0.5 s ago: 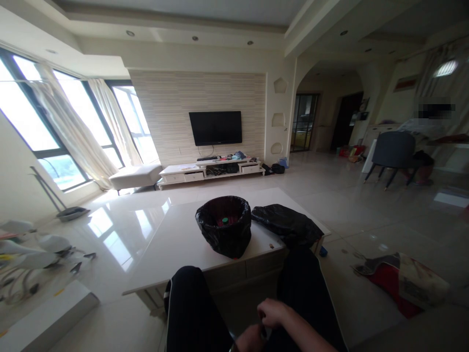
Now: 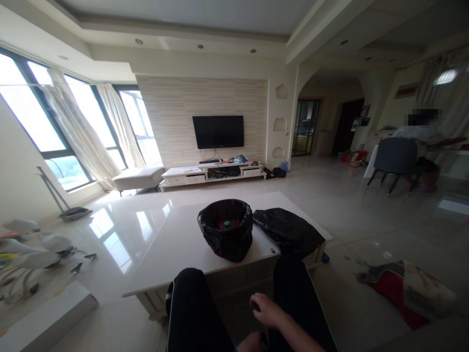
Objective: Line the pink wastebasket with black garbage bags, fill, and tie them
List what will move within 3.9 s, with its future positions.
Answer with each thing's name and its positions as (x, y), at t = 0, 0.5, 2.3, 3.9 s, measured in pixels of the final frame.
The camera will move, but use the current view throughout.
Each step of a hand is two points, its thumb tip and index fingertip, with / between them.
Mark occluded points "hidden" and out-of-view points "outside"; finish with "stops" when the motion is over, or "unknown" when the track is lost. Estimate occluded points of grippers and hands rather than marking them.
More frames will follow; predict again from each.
clear plastic bottle with green cap: (227, 226) (227, 226) (241, 252) (242, 272)
black garbage bag with red drawstrings: (226, 232) (226, 232) (236, 242) (238, 259)
pink plastic wastebasket: (226, 230) (226, 230) (235, 239) (234, 252)
right hand: (258, 312)/(251, 311) (247, 302)/(241, 293) (252, 267)/(247, 264) unknown

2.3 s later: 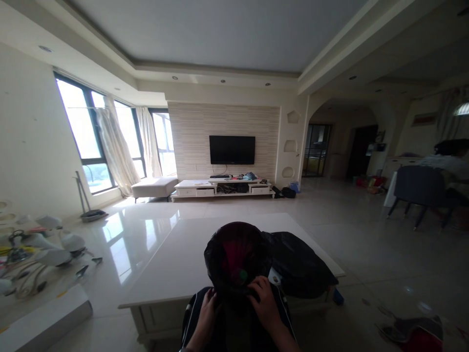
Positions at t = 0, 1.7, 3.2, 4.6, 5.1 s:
clear plastic bottle with green cap: (242, 276) (240, 299) (237, 310) hidden hidden
black garbage bag with red drawstrings: (237, 264) (237, 284) (240, 307) (244, 306) (244, 317)
pink plastic wastebasket: (236, 260) (230, 275) (228, 284) stops
left hand: (218, 295)/(217, 289) (219, 311)/(216, 320) (201, 305)/(199, 297) (170, 315)/(161, 320) (183, 333)/(183, 303)

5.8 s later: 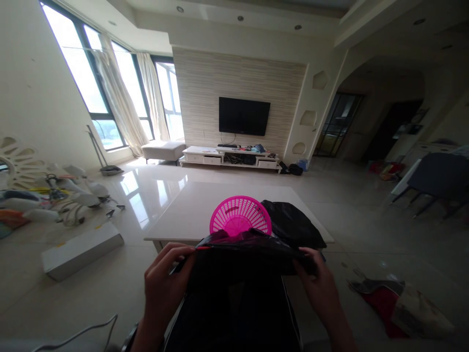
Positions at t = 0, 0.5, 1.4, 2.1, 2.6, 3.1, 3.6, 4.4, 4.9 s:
black garbage bag with red drawstrings: (244, 261) (244, 256) (239, 247) (246, 251) (245, 252) (237, 246) (234, 247) (232, 260) (235, 214)
left hand: (195, 252)/(195, 253) (194, 249)/(196, 247) (184, 248)/(182, 250) (203, 264)/(191, 259) (193, 278)/(194, 268) (199, 268)/(196, 259) (181, 266)/(168, 249) (181, 257)/(179, 254) (206, 173)/(201, 166)
right hand: (294, 259)/(297, 250) (279, 267)/(290, 248) unknown

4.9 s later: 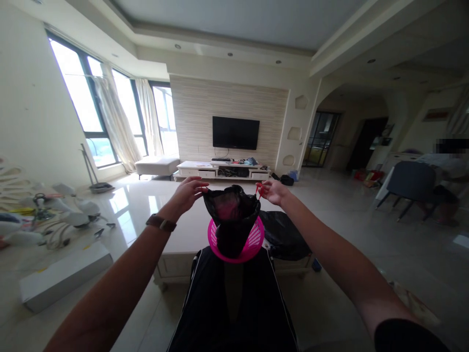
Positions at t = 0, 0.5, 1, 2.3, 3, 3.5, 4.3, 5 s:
left hand: (205, 185)/(201, 180) (216, 167)/(211, 159) (226, 169)/(226, 160) (224, 157)/(222, 151) (217, 187)/(210, 186) (222, 154)/(218, 159) (226, 181)/(223, 156) (223, 153)/(213, 142)
right hand: (264, 180)/(269, 176) (259, 177)/(257, 163) (258, 171)/(255, 155) (249, 169)/(248, 166) (257, 164)/(260, 170) (249, 183)/(253, 184) (259, 165)/(261, 157) (254, 181)/(250, 179)

